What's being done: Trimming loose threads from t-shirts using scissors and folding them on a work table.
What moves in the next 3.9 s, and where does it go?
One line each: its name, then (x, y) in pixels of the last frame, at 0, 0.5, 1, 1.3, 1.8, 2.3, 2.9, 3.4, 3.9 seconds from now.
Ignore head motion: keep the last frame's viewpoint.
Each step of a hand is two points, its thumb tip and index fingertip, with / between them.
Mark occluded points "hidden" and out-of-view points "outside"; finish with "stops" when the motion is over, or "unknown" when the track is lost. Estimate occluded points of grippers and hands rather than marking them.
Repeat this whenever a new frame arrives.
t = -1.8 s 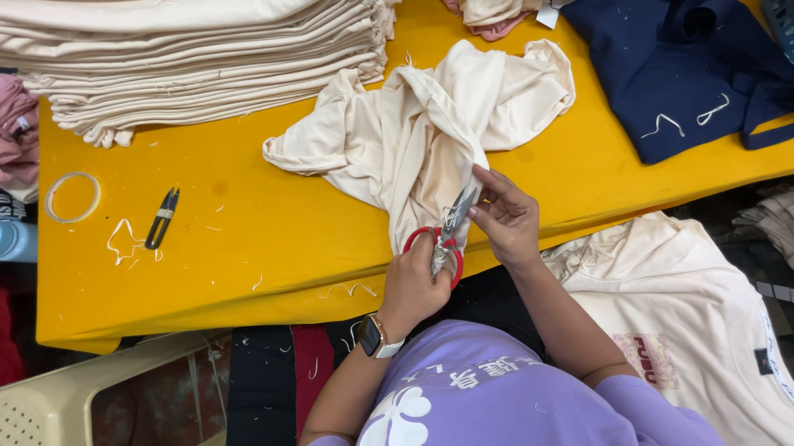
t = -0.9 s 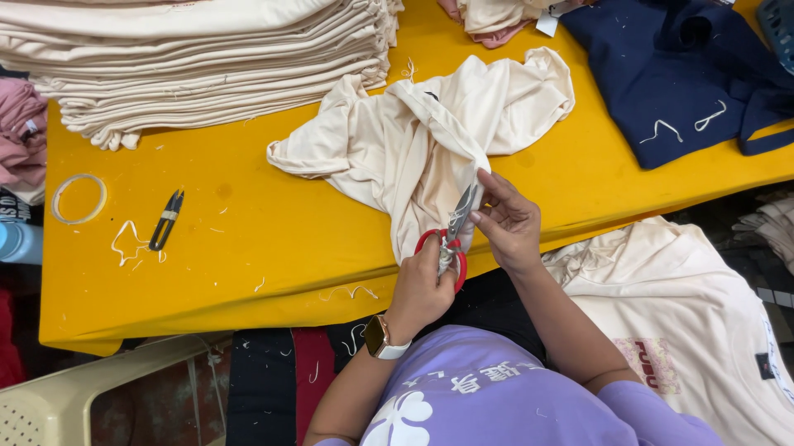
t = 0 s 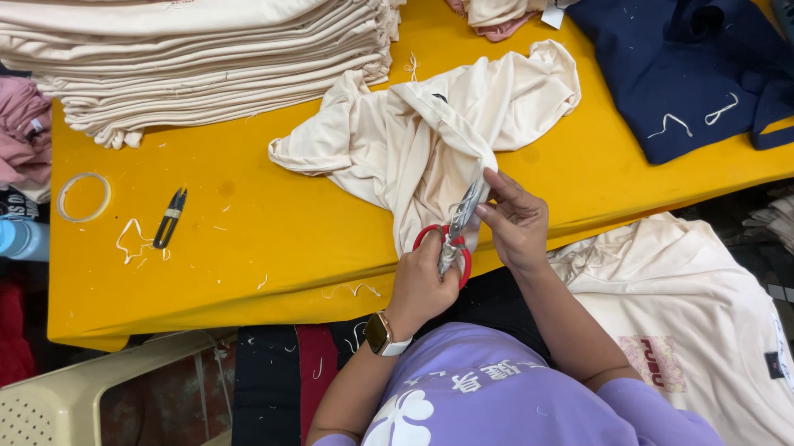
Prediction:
red-handled scissors: (452, 237) (452, 238) (454, 237) (454, 236) (455, 240) (454, 239) (460, 235) (307, 207) (242, 234)
left hand: (453, 267)/(448, 250) (451, 270)/(450, 250) (453, 268)/(450, 248) (457, 268)/(450, 252) (453, 268)/(450, 254) (453, 271)/(450, 256) (458, 269)/(456, 253) (321, 233)/(300, 213) (307, 245)/(304, 243)
right hand: (478, 211)/(495, 172) (480, 207)/(493, 176) (479, 218)/(494, 178) (475, 220)/(493, 176) (482, 215)/(497, 178) (484, 214)/(497, 180) (474, 221)/(492, 175) (495, 212)/(513, 163) (568, 221)/(550, 223)

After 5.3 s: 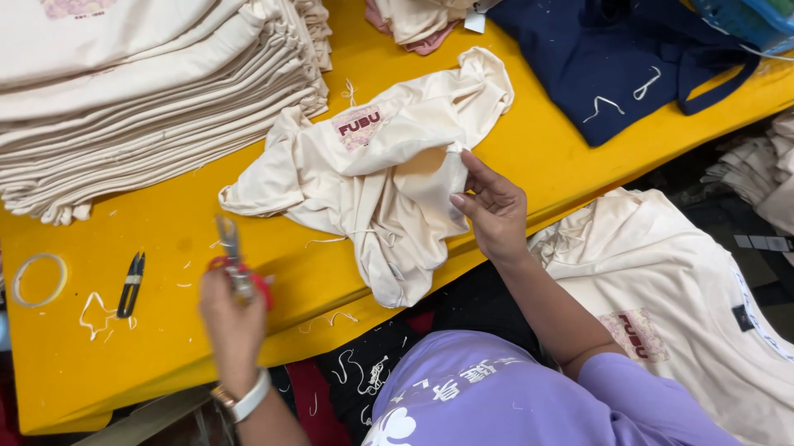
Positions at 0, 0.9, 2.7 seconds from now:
red-handled scissors: (236, 266) (426, 236) hidden
left hand: (263, 278)/(242, 273) (433, 266)/(421, 255) (290, 288)/(261, 270)
right hand: (453, 199)/(467, 155) (443, 221)/(460, 175) (444, 169)/(450, 158)

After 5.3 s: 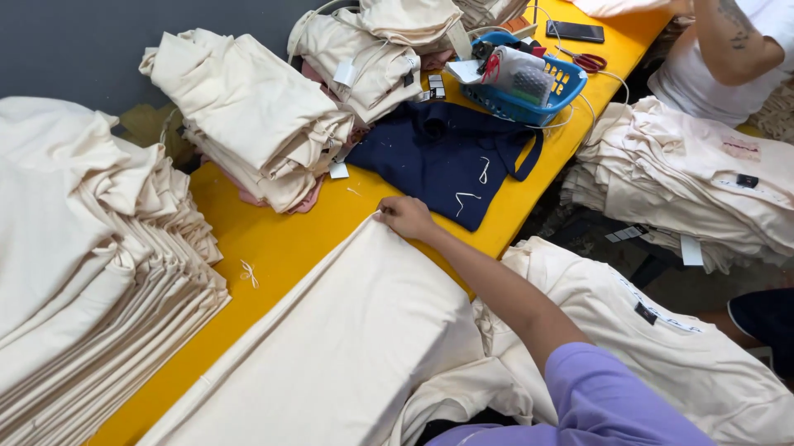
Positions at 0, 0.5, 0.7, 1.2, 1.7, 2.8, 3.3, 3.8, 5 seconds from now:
cream FUBU t-shirt: (341, 353) (335, 347) (345, 334) (323, 365) (334, 365) hidden hidden outside outside
right hand: (374, 215)/(376, 214) (373, 217)/(376, 215) (415, 172)/(412, 166) (372, 195)/(380, 193) (378, 220)/(398, 217) unknown

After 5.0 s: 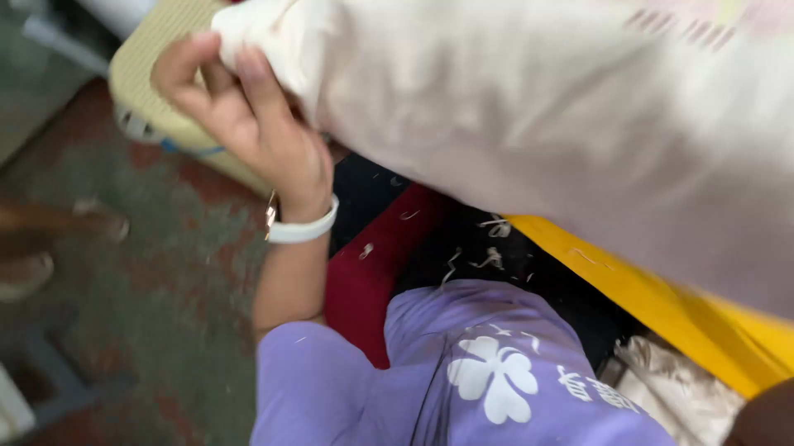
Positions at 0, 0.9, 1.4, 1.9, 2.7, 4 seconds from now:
cream FUBU t-shirt: (546, 111) (222, 209) (228, 296) (232, 310) (42, 29) (254, 115)
left hand: (243, 54)/(214, 49) (26, 239)/outside (14, 357)/(60, 307) outside outside (288, 144)/(284, 147)
right hand: (674, 294)/(687, 255) (368, 171)/(354, 203) (317, 196)/(302, 198) (340, 135)/(331, 136) outside (540, 161)/(528, 159)

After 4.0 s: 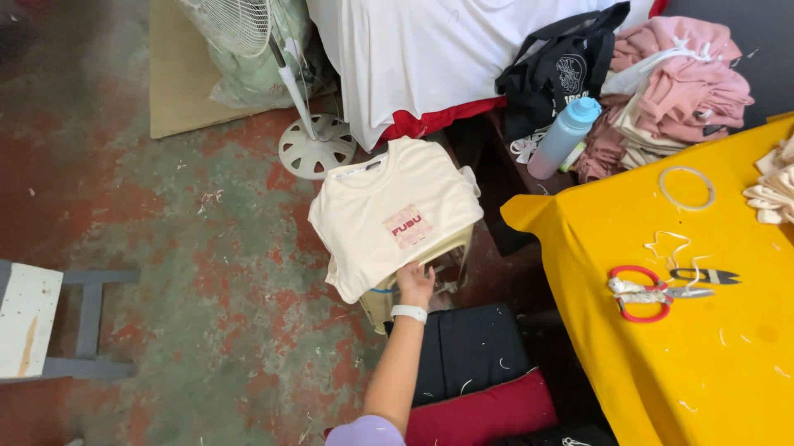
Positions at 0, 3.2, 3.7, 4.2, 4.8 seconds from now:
cream FUBU t-shirt: (395, 213) (407, 195) stops
left hand: (419, 262)/(413, 262) outside unknown

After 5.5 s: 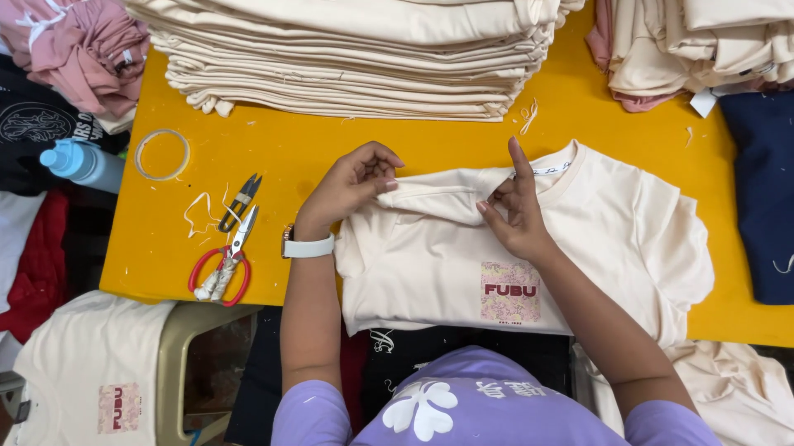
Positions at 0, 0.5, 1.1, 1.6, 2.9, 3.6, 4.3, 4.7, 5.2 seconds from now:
cream FUBU t-shirt: (521, 248) (519, 247) (518, 246) (521, 266) (518, 265) (518, 265) (525, 262) (503, 259) (511, 261)
black thread snips: (241, 202) (241, 202) (241, 202) (241, 202) (241, 202) (241, 202) (395, 181) (592, 300) (572, 259)
left hand: (397, 183)/(400, 162) (386, 173)/(389, 157) (434, 149)/(436, 130) (418, 306)/(432, 291) (420, 244)/(428, 237) (429, 250)/(430, 244) (391, 190)/(398, 174) (572, 288)/(586, 286) (580, 265)/(578, 254)
right hand: (484, 204)/(517, 146) (484, 202)/(517, 144) (574, 171)/(574, 154) (628, 331)/(628, 325) (620, 252)/(618, 243) (596, 259)/(597, 256) (580, 281)/(575, 276) (571, 282)/(578, 284) (571, 290)/(579, 285)

